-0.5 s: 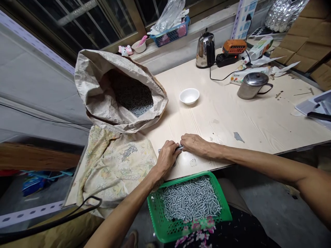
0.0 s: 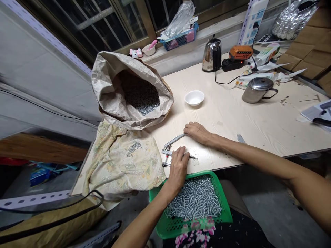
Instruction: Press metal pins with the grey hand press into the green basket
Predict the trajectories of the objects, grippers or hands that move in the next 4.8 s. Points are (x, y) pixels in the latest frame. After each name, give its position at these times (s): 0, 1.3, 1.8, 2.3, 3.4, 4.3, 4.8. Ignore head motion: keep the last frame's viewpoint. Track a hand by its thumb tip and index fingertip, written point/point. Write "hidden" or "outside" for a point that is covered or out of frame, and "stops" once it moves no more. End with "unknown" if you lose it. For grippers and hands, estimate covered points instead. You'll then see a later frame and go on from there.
left hand: (187, 158)/(191, 154) (139, 149)/(140, 150) (147, 147)/(149, 148) (160, 153)/(161, 155) (165, 158)/(166, 159) (169, 161)/(167, 165) (167, 162)/(166, 168)
right hand: (186, 134)/(187, 135) (185, 133)/(186, 135) (185, 132)/(186, 135) (184, 133)/(184, 133) (182, 151)/(182, 154) (182, 158)/(177, 143) (183, 156)/(180, 140)

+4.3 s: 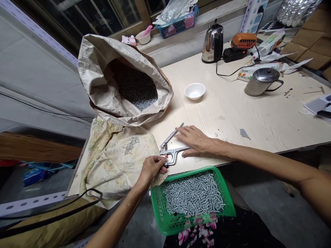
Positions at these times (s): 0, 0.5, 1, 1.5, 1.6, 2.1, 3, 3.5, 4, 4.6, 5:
grey metal hand press: (171, 150) (171, 150) (179, 146) (171, 145) (171, 146) (178, 144) (185, 139) (184, 139) (184, 139) (184, 137) (183, 143)
left hand: (169, 158)/(167, 162) (167, 158)/(166, 165) (183, 145)/(183, 138) (189, 152)/(190, 144) (192, 153)/(193, 145) (176, 152)/(172, 157) (176, 146)/(176, 148) (147, 154)/(149, 155) (143, 142)/(145, 144) (181, 147)/(179, 152) (185, 152)/(179, 155)
right hand: (182, 154)/(177, 139) (183, 152)/(180, 136) (185, 145)/(185, 139) (187, 137)/(186, 133) (187, 130)/(188, 131) (188, 125)/(188, 127) (192, 119)/(190, 123) (193, 119)/(191, 124) (193, 119)/(191, 123) (194, 113)/(191, 119) (193, 121)/(192, 124)

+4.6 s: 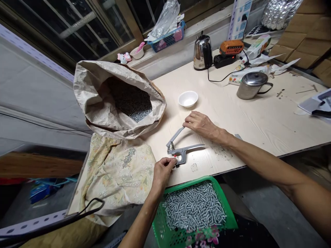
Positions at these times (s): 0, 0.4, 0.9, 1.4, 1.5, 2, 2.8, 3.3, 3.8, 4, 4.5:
grey metal hand press: (179, 147) (180, 153) (181, 160) (182, 161) (183, 161) (188, 159) (173, 152) (173, 154) (172, 153) stops
left hand: (177, 158)/(176, 163) (181, 162)/(176, 166) (183, 171)/(177, 174) (184, 174)/(178, 177) (184, 174)/(179, 178) (192, 162)/(191, 147) (192, 160)/(195, 157) (167, 160)/(164, 164) (137, 169)/(138, 173) (126, 165)/(125, 170) (153, 156)/(154, 159)
right hand: (187, 123)/(185, 128) (188, 129)/(188, 132) (195, 162)/(184, 136) (197, 164)/(186, 140) (197, 164)/(187, 141) (196, 161)/(192, 149) (190, 133)/(190, 134) (188, 132)/(189, 135) (189, 132)/(189, 136) (189, 132)/(189, 135) (180, 154)/(181, 154)

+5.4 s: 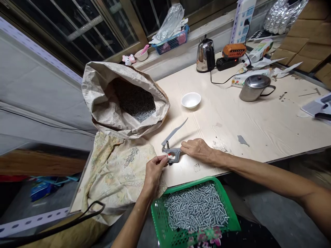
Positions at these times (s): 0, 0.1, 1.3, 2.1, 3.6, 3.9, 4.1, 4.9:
grey metal hand press: (173, 148) (172, 148) (175, 155) (182, 150) (173, 155) (173, 155) (171, 156) (174, 153)
left hand: (168, 157)/(168, 157) (171, 157)/(169, 158) (176, 166)/(172, 170) (185, 151)/(185, 148) (131, 162)/(132, 164) (129, 161)/(131, 163) (139, 159)/(140, 160) (162, 156)/(165, 157)
right hand: (185, 147)/(185, 151) (184, 147)/(184, 151) (188, 157)/(184, 141) (186, 149)/(187, 147) (186, 134)/(185, 138) (186, 135)/(184, 136) (179, 160)/(182, 156) (181, 154)/(183, 154)

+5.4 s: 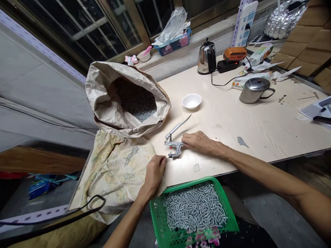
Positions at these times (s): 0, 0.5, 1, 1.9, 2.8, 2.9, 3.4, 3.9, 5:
grey metal hand press: (175, 142) (173, 149) (175, 153) (182, 153) (175, 155) (175, 153) (176, 146) stops
small metal pin: (167, 158) (171, 159) (171, 164) hidden hidden hidden hidden (174, 181) hidden
left hand: (166, 159)/(168, 161) (170, 157)/(170, 161) (174, 162)/(172, 165) (185, 158)/(183, 144) (171, 161)/(166, 169) (173, 160)/(167, 168) (170, 158)/(171, 160) (137, 158)/(138, 159) (143, 157)/(141, 159)
right hand: (184, 143)/(186, 145) (186, 146)/(185, 150) (183, 154)/(185, 152) (189, 157)/(187, 145) (186, 155)/(187, 152) (185, 154)/(187, 152) (187, 145)/(189, 146) (189, 143)/(192, 146) (178, 190)/(176, 189)

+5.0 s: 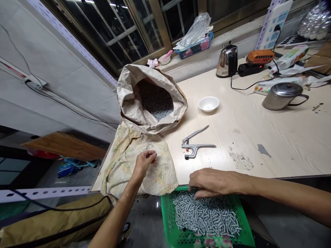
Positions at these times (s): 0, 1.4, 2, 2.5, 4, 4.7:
left hand: (158, 153)/(156, 154) (182, 151)/(181, 153) (188, 153)/(185, 157) (192, 155)/(185, 158) (197, 152)/(195, 143) (201, 148)/(202, 143)
right hand: (191, 188)/(188, 187) (207, 144)/(205, 148) (205, 146)/(204, 151) (204, 146)/(203, 151) (205, 151)/(202, 139) (204, 147)/(198, 138)

